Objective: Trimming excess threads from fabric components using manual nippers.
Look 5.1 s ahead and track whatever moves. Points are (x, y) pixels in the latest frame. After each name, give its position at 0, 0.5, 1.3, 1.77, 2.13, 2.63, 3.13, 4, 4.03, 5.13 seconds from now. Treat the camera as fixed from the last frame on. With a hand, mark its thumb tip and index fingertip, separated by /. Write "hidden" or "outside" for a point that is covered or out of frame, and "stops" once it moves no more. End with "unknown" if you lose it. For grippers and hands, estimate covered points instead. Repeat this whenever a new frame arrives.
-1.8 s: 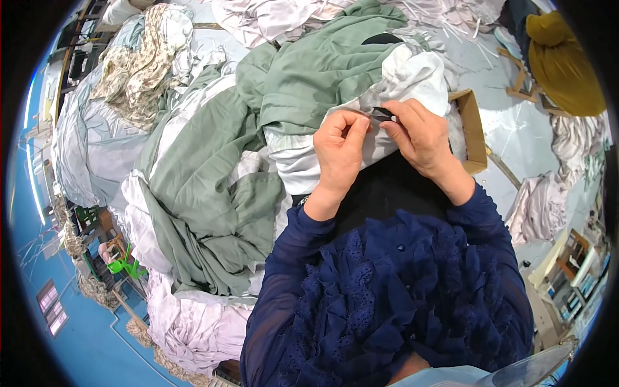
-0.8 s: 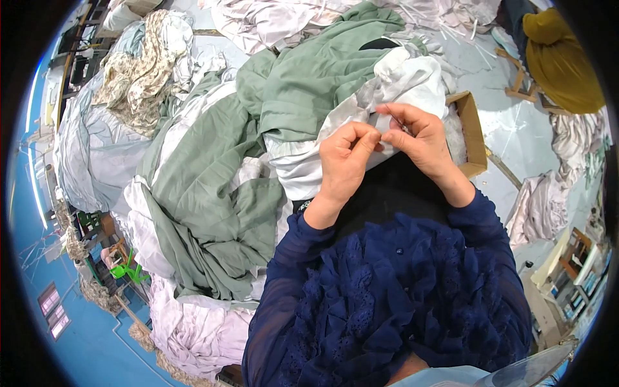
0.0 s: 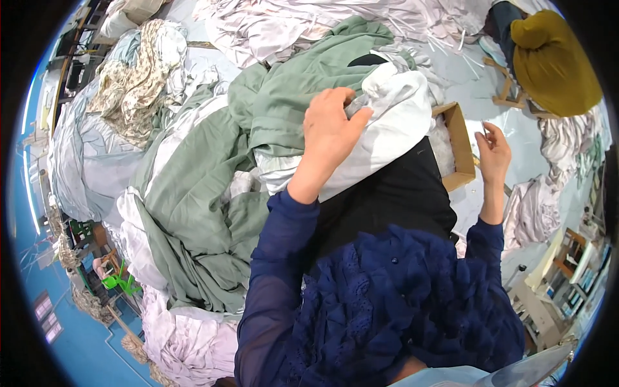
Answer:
black thread nippers: (486, 138) (377, 105) (378, 108) (411, 97) (406, 91) (377, 104) (397, 106) (394, 113) (392, 113) (389, 107)
left hand: (363, 109)/(350, 97) (360, 108)/(364, 109) (358, 107)/(361, 113) (356, 107)/(360, 113) (352, 107)/(343, 94) (364, 106)/(360, 90) (364, 109)/(358, 90) (366, 114)/(371, 120) (366, 115)/(371, 121) (348, 115)/(351, 119)
right hand: (479, 133)/(481, 126) (380, 109)/(373, 95) (372, 113)/(374, 103) (398, 97)/(403, 96) (390, 98)/(388, 97) (382, 110)/(370, 92) (385, 111)/(386, 109) (390, 125)/(392, 109) (391, 123)/(391, 106) (381, 115)/(384, 95)

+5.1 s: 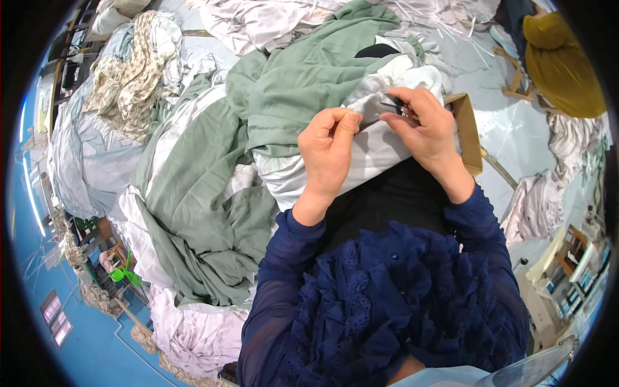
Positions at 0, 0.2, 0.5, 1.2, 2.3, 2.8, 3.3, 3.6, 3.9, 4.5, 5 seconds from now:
black thread nippers: (398, 105) (381, 103) (391, 105) (384, 103) (380, 115) (375, 113) (398, 116) (399, 125) (402, 117) (407, 103) (402, 96)
green and white fabric sheet: (339, 99) (337, 97) (335, 98) (334, 98) (332, 99) (333, 99) (337, 98) (337, 98) (337, 98) (343, 87) (340, 83)
left hand: (352, 115)/(355, 118) (354, 115)/(357, 118) (362, 116)/(365, 119) (361, 115)/(364, 119) (357, 117)/(361, 121) (360, 117)/(364, 121) (367, 124)/(371, 131) (384, 140)/(386, 147) (386, 145)/(388, 143) (374, 93)/(366, 104) (368, 93)/(367, 103)
right hand: (388, 114)/(392, 92) (383, 111)/(381, 94) (386, 109)/(387, 99) (382, 106)/(382, 97) (386, 122)/(384, 106) (382, 120)/(380, 106) (382, 123)/(376, 102) (387, 137)/(378, 133) (444, 133)/(447, 136) (401, 106)/(399, 92) (391, 99)/(399, 97)

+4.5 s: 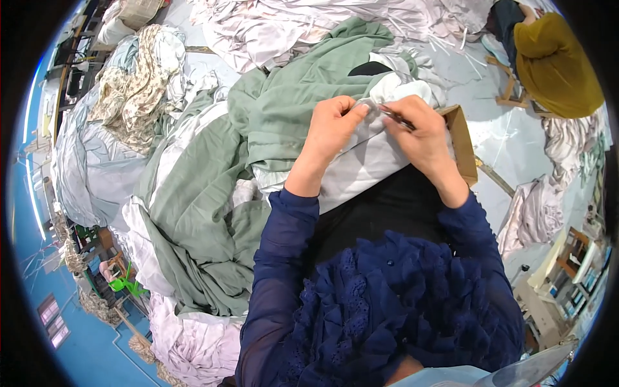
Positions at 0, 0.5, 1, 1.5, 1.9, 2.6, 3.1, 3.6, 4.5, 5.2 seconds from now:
black thread nippers: (396, 117) (391, 111) (380, 117) (404, 117) (447, 122) (406, 123) (383, 125) (402, 137) hidden (481, 80)
green and white fabric sheet: (337, 104) (333, 101) (332, 102) (331, 102) (331, 103) (336, 104) (332, 107) (334, 107) (350, 106) (355, 110)
left hand: (365, 109)/(358, 120) (359, 109)/(359, 118) (363, 111)/(361, 122) (360, 111)/(359, 121) (358, 112)/(358, 122) (365, 115)/(363, 126) (365, 117)/(362, 128) (362, 121)/(357, 127) (351, 133)/(336, 134) (358, 152)/(348, 149)
right hand: (390, 120)/(388, 107) (381, 114)/(388, 112) (376, 119)/(376, 110) (390, 126)/(393, 127) (424, 132)/(424, 133) (440, 137)/(440, 121) (383, 127)/(381, 119) (384, 148)/(388, 156) (438, 90)/(431, 75) (461, 82)/(466, 83)

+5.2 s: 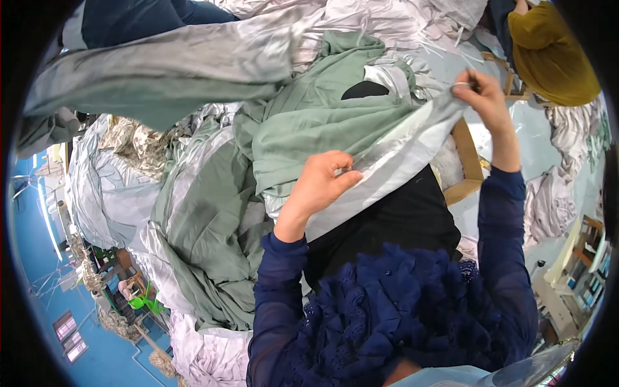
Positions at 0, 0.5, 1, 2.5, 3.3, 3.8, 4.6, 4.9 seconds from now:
black thread nippers: (474, 87) (495, 94) (477, 93) (365, 133) (338, 141) (352, 115) (385, 156) (362, 148)
green and white fabric sheet: (350, 134) (353, 140) (336, 136) (324, 136) (322, 131) (327, 131) (330, 138) (332, 137)
left hand: (357, 175)/(347, 172) (310, 175)/(299, 173) (256, 179)/(252, 182) (305, 161)/(295, 150) (314, 135)/(316, 145) (321, 137)/(321, 146) stops
right hand: (454, 91)/(459, 92) (479, 97)/(483, 102) (464, 97)/(469, 101) (352, 136)/(345, 131) (330, 146)/(337, 142) (335, 127)/(339, 129) (374, 167)/(381, 169) (347, 162)/(350, 150)

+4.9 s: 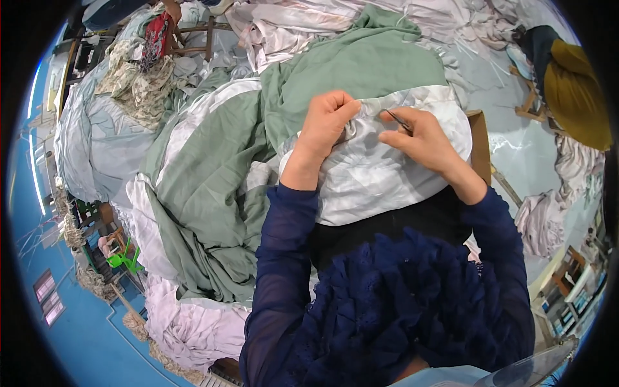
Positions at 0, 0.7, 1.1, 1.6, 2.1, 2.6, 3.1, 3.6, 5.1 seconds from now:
black thread nippers: (400, 123) (397, 108) (407, 108) (402, 99) (424, 94) (445, 91) (465, 88) (458, 91) (459, 95)
green and white fabric sheet: (369, 104) (368, 104) (371, 102) (372, 101) (362, 104) (361, 104) (370, 113) (379, 96) (402, 84)
left hand: (357, 103)/(355, 112) (358, 106)/(356, 112) (368, 104)/(370, 114) (375, 105)/(376, 114) (334, 103)/(337, 114) (349, 108)/(353, 110) (335, 140)/(333, 142) (399, 103)/(397, 106) (411, 95)/(415, 92)
right hand: (384, 134)/(386, 122) (376, 119)/(382, 124) (386, 113)/(389, 113) (387, 106)/(389, 112) (463, 156)/(465, 161) (465, 138)/(468, 116) (445, 95)/(452, 100) (443, 87)/(447, 90) (445, 83)/(449, 89)

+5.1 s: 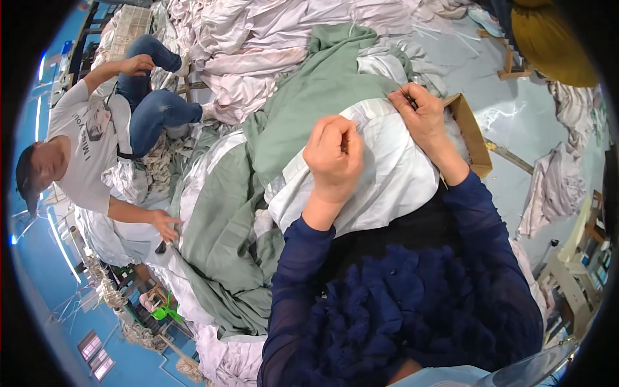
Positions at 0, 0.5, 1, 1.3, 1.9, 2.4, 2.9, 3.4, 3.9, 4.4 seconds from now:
black thread nippers: (410, 101) (404, 102) (403, 102) (404, 101) (404, 100) (406, 99) (406, 99) (406, 100) (409, 101) (393, 126)
left hand: (351, 130)/(352, 127) (341, 124)/(344, 121) (285, 162)/(290, 158) (292, 155)/(293, 152) (354, 126)/(354, 125) (340, 130)/(341, 130) (351, 126)/(353, 125) (355, 135)/(352, 138) (367, 126)/(355, 129) (357, 131)/(356, 134)
right hand: (391, 95)/(398, 98) (388, 98)/(395, 101) (387, 99)/(393, 100) (388, 97)/(395, 99) (389, 94)/(395, 98) (391, 95)/(396, 99) (391, 95)/(396, 98) (391, 95)/(396, 98) (394, 98)/(399, 92) (393, 133)/(392, 108)

